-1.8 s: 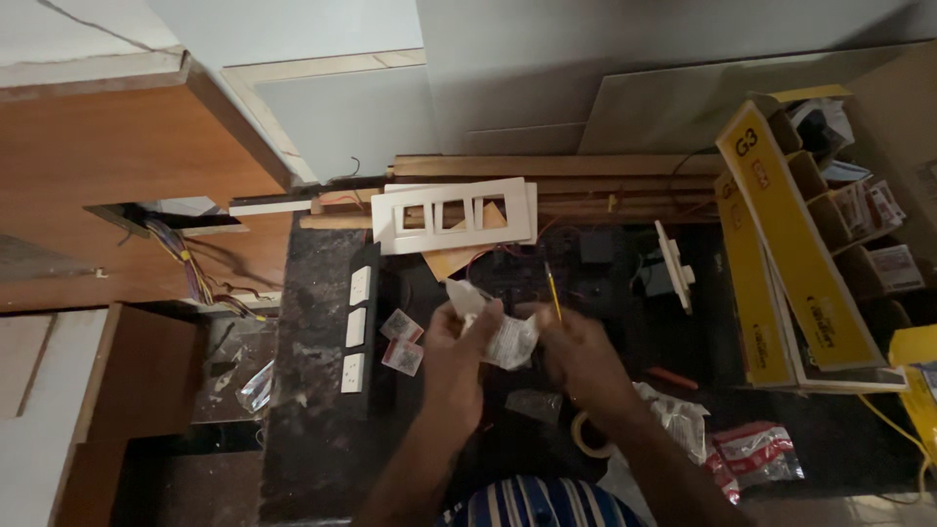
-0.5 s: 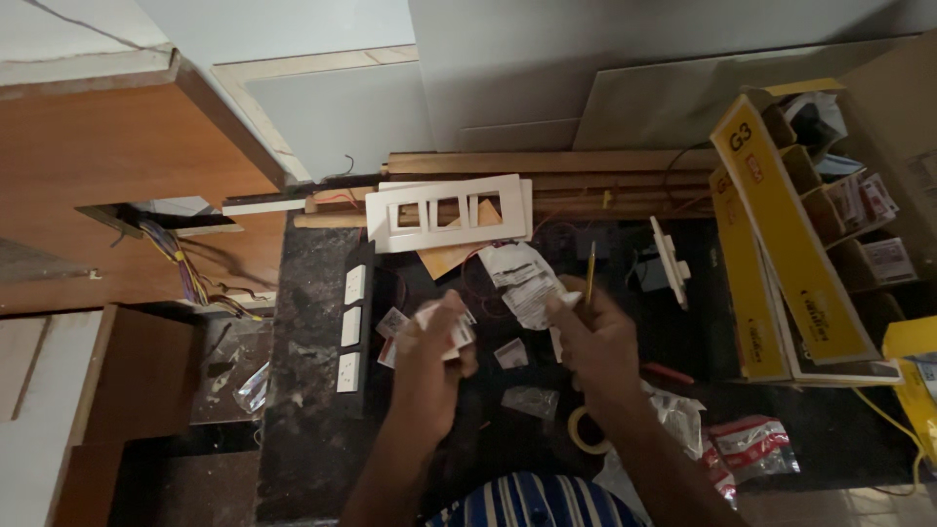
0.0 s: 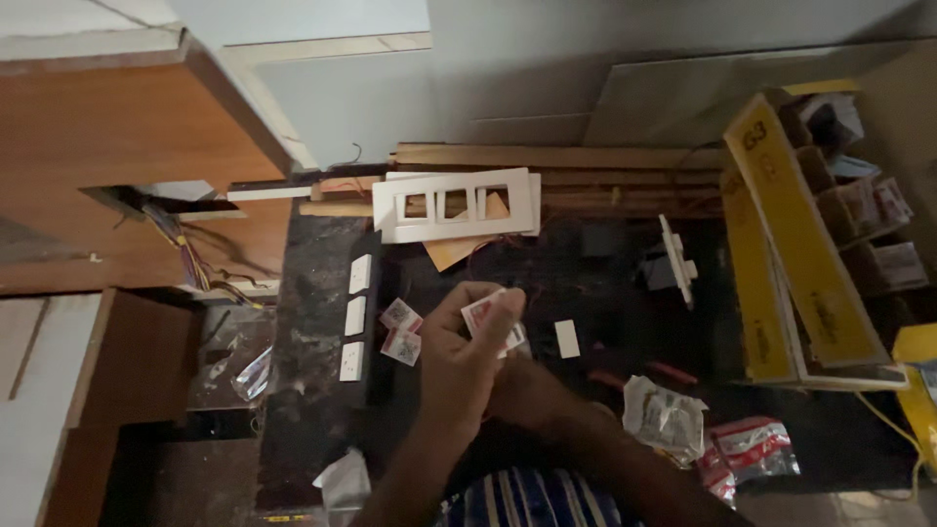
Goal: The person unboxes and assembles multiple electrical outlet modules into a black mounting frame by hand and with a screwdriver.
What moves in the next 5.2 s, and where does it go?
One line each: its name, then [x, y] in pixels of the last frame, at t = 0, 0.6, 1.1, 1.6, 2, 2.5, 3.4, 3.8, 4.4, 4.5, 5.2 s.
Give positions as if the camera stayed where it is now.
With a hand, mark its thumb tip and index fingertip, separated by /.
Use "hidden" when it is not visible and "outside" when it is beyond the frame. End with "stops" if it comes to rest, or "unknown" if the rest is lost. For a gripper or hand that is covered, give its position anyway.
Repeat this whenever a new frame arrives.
yellow screwdriver: [525, 286] [526, 291] [487, 276] [541, 289] [558, 287] [565, 291] [547, 316] [541, 328] [585, 269] [567, 281] [603, 284]
white switch module: [498, 325] [490, 314] [419, 281] [501, 305] [517, 299] [538, 307] [562, 278] [567, 277] [564, 292] [561, 300] [576, 312]
red and white label card: [493, 321] [502, 311] [455, 298] stops
black mounting frame: [564, 341] [564, 341] [564, 341] [564, 341] [564, 341] [543, 343] [551, 273] [553, 274] [553, 294] [552, 299] [568, 307]
left hand: [509, 299]/[511, 308] [490, 295]/[488, 306] [422, 298]/[400, 265] [491, 325]/[485, 297] [485, 323]/[468, 288] [491, 334]/[471, 330] [484, 304]/[496, 295] [486, 306]/[496, 296] [485, 310]/[496, 301] [484, 309]/[492, 293] [499, 303]/[510, 302]
right hand: [457, 383]/[451, 370] [493, 331]/[495, 330] [476, 310]/[478, 293] [525, 308]/[510, 305] [538, 312]/[520, 315] [541, 334]/[526, 312] [548, 313]/[566, 298] [547, 309]/[564, 303] [548, 312]/[579, 291] [545, 316]/[574, 312] [570, 296]/[590, 338]

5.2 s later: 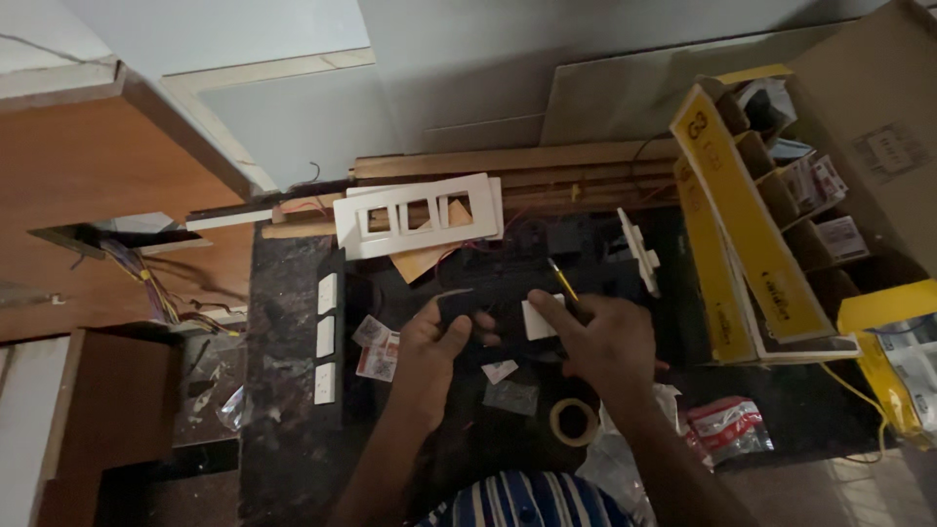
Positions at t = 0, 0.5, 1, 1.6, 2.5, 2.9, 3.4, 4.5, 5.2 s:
yellow screwdriver: [568, 288] [542, 308] [613, 299] [717, 335] outside outside outside outside outside
white switch module: [550, 316] [528, 332] [502, 344] [504, 360] stops
black mounting frame: [539, 313] [517, 333] [493, 346] [491, 360] stops
large yellow G3 box with dividers: [782, 205] [782, 205] [782, 205] [782, 205] outside outside outside stops
long yellow G3 box with black top: [726, 275] [726, 275] [726, 275] [726, 275] [726, 275] [859, 211] [900, 224] [905, 232] [868, 241]
small yellow GM box: hidden hidden hidden hidden hidden hidden [812, 221] [789, 288] [729, 272]
left hand: [468, 317]/[479, 314] [450, 331]/[463, 334] [423, 351]/[434, 352] [425, 337]/[401, 319] [854, 271]/[781, 240] [887, 250]/[843, 256] [852, 273]/[855, 227] [804, 290]/[756, 284] [712, 260]/[691, 264]
right hand: [536, 304]/[562, 342] [526, 327]/[548, 358] [590, 334]/[593, 328] [669, 351]/[690, 341] outside outside outside/[914, 384] [914, 325]/[910, 313] [889, 346]/[925, 308]

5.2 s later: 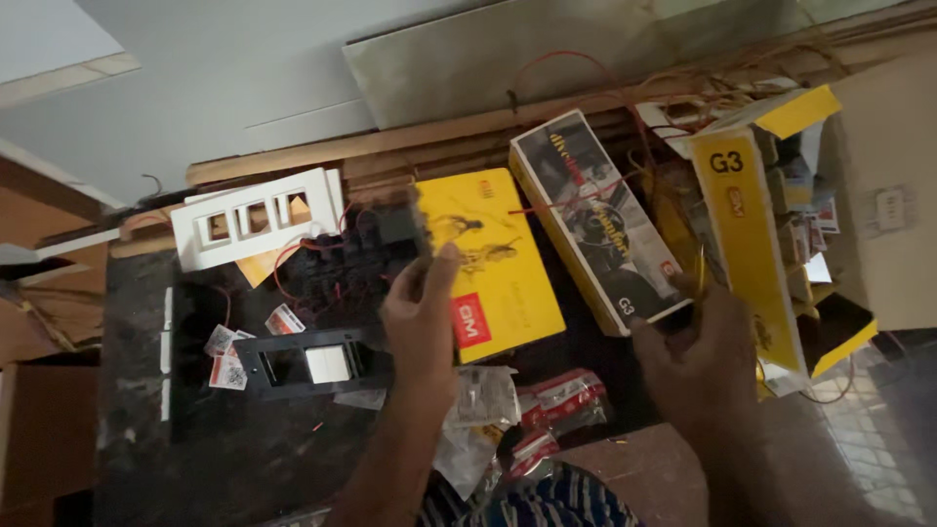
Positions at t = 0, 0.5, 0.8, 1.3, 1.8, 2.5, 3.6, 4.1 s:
yellow screwdriver: [701, 275] [537, 303] [521, 296] [469, 285] [467, 262] [486, 257] [471, 252] [471, 262]
long yellow G3 box with black top: [597, 222] [564, 229] stops
small yellow GM box: [486, 263] [509, 269] [513, 273] [505, 259] [512, 254] [527, 252] [517, 249] [519, 245]
left hand: [444, 257]/[450, 258] [503, 282]/[480, 257] [510, 307]/[500, 282] [486, 288]/[492, 270] [486, 287]/[493, 268] [490, 290]/[497, 263] [497, 284]/[493, 257] [496, 283]/[495, 259]
right hand: [645, 326]/[688, 282] [543, 342]/[555, 306] [532, 329]/[536, 299] [474, 307]/[478, 292] [473, 282]/[497, 286] [495, 279]/[504, 295] [490, 273]/[491, 248] [486, 297]/[491, 282]

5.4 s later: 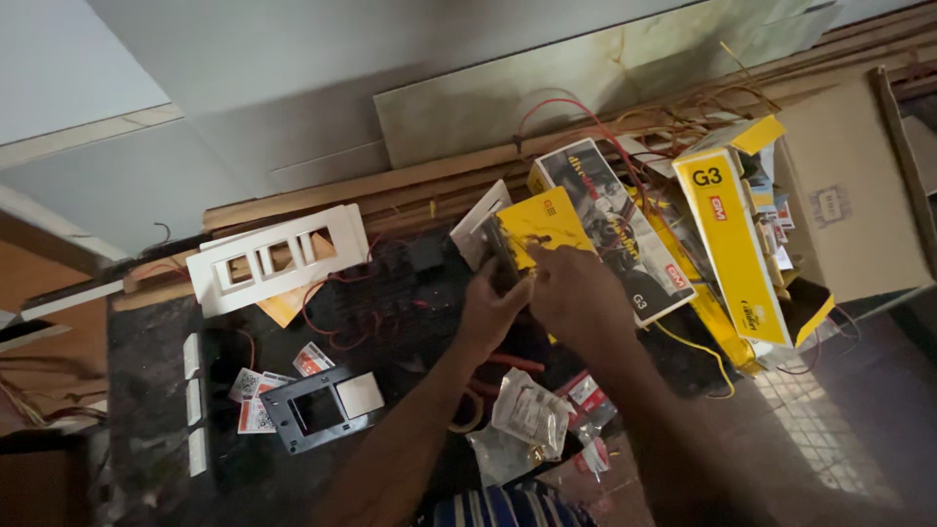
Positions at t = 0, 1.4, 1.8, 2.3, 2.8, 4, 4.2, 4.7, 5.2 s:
yellow screwdriver: [520, 246] [567, 333] [558, 323] [558, 317] [552, 315] [549, 320] [549, 320] [527, 280] [511, 253]
small yellow GM box: [549, 246] [558, 264] [558, 263] [557, 263] [558, 261] [554, 263] [557, 260] [553, 249] [554, 249]
left hand: [532, 279]/[528, 266] [535, 282]/[530, 266] [536, 281]/[533, 266] [533, 281]/[530, 265] [535, 281]/[532, 270] [528, 279]/[527, 261] [527, 279]/[529, 262] [526, 280]/[528, 260] [516, 289]/[525, 264]
right hand: [541, 270]/[533, 248] [604, 365]/[585, 342] [587, 363]/[576, 340] [588, 354]/[576, 333] [573, 346]/[562, 323] [573, 363]/[564, 337] [569, 355]/[559, 330] [538, 307]/[570, 261] [532, 289]/[561, 278]

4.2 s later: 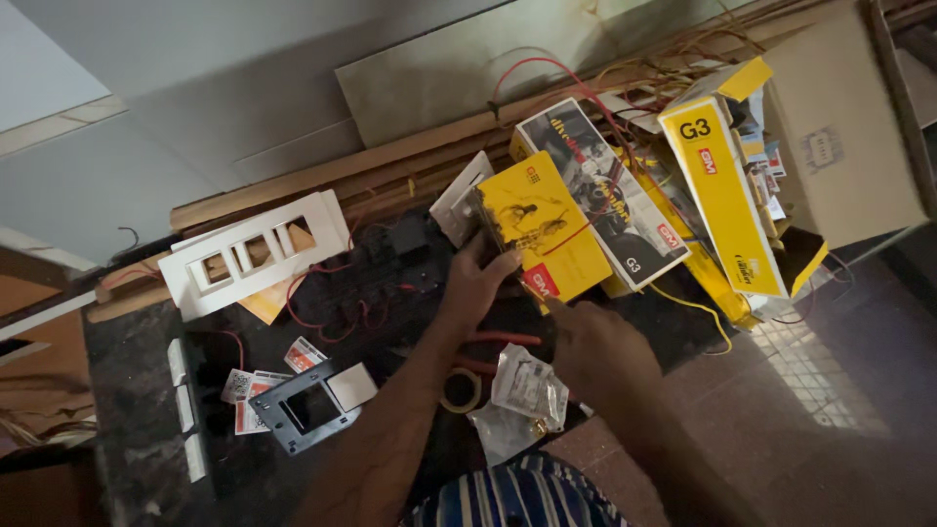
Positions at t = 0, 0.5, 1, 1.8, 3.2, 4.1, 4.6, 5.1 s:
yellow screwdriver: [537, 294] [512, 255] [493, 229] [474, 238] [695, 143] [517, 217] [585, 161] [458, 202]
small yellow GM box: [542, 231] [538, 222] [539, 221] [543, 224] [558, 249] [556, 263] stops
red and white plastic module packet: hidden hidden hidden hidden hidden [520, 245] [535, 214] [429, 281]
left hand: [512, 254]/[513, 236] [511, 255]/[512, 234] [501, 265]/[509, 239] [495, 255]/[510, 251] [509, 253]/[500, 250] [499, 250]/[491, 233] [498, 245]/[483, 226] [413, 292]/[435, 274]
right hand: [561, 328]/[549, 303] [526, 281]/[554, 232] [518, 264]/[546, 250] [516, 250]/[524, 243] [650, 184]/[676, 175] [518, 253]/[533, 244] [561, 185]/[552, 204] [454, 249]/[456, 252]

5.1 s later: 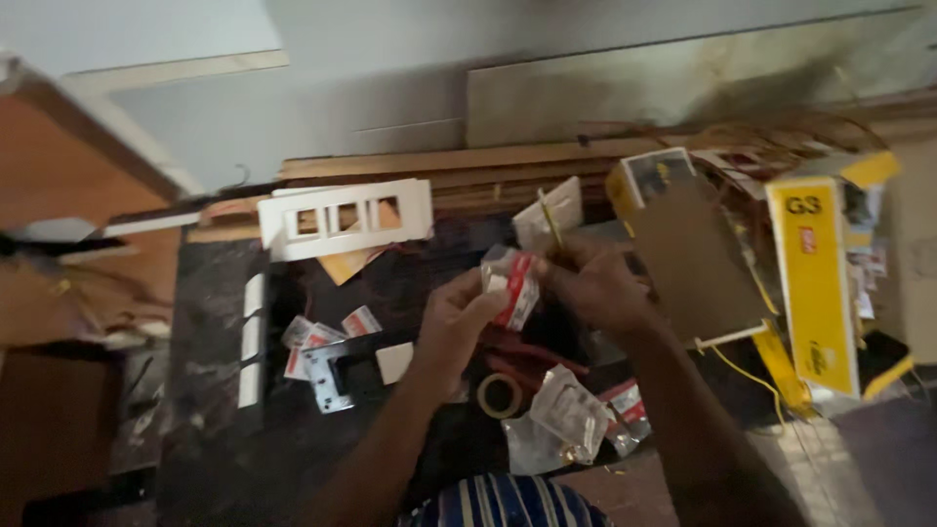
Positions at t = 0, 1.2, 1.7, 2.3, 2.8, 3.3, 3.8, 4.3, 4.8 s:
yellow screwdriver: [552, 222] [441, 276] [429, 275] [447, 277] [452, 288] [430, 288] [385, 261] [390, 262] [434, 271]
red and white plastic module packet: [509, 288] [378, 298] [416, 298] [409, 306] [414, 316] [384, 328] [334, 322] [350, 324] [377, 326]
left hand: [499, 294]/[520, 283] [345, 282]/[369, 289] [391, 293]/[395, 300] [377, 304]/[363, 299] [390, 315]/[397, 304] [358, 338]/[361, 326] [299, 330]/[301, 332] [301, 339]/[319, 331] [347, 334]/[367, 329]
right hand: [538, 265]/[537, 269] [452, 312]/[453, 287] [405, 331]/[416, 322] [423, 330]/[428, 325] [430, 315]/[428, 315] [399, 307]/[400, 308] [350, 301]/[350, 302] [358, 299]/[358, 308] [394, 284]/[381, 308]

